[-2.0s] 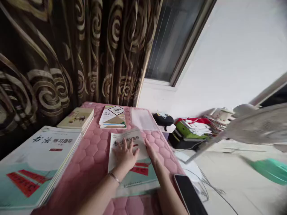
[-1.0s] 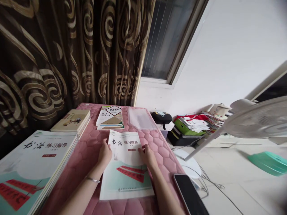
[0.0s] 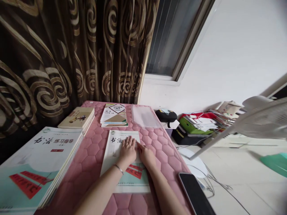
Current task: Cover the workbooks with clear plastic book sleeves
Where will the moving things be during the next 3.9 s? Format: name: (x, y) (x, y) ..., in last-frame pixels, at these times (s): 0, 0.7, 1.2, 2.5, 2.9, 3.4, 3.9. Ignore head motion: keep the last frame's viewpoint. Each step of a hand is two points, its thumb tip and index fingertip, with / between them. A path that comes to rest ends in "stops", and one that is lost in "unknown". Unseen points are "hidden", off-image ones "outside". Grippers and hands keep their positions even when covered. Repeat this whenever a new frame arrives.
left hand: (134, 147)/(134, 139) (125, 158)/(126, 148) (116, 176)/(117, 160) (103, 157)/(105, 156) (106, 152)/(108, 149) (119, 141)/(117, 134) (121, 166)/(120, 153)
right hand: (139, 148)/(136, 142) (138, 147)/(136, 142) (138, 147)/(136, 142) (128, 152)/(128, 147) (126, 152)/(127, 143) stops

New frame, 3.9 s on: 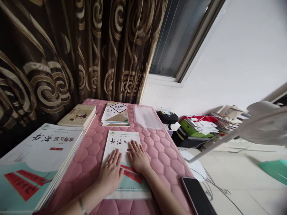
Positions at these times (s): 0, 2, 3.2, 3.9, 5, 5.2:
white and teal calligraphy workbook: (125, 163) (134, 147) (122, 155) stops
left hand: (122, 167)/(122, 153) (106, 165)/(108, 154) (100, 175)/(104, 162) (99, 174)/(104, 168) (99, 168)/(98, 152) (99, 170)/(99, 153)
right hand: (128, 152)/(129, 143) (143, 138)/(145, 143) (133, 178)/(131, 170) (137, 174)/(135, 176) (133, 106)/(132, 106) (131, 107)/(130, 108)

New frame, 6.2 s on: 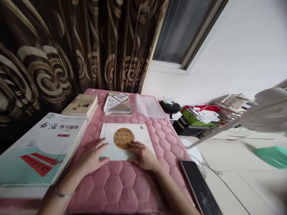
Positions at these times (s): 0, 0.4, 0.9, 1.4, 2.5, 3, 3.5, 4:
white and teal calligraphy workbook: (126, 141) (125, 141) (125, 141) (124, 141) (126, 151) stops
left hand: (106, 156)/(109, 145) (105, 158)/(109, 145) (105, 153)/(108, 149) (114, 159)/(116, 157) unknown
right hand: (130, 162)/(127, 150) (131, 161)/(127, 151) (130, 162)/(128, 152) (134, 148)/(134, 152) (133, 128)/(133, 132) (136, 129)/(136, 132) (109, 149)/(110, 136) (109, 148)/(109, 133)

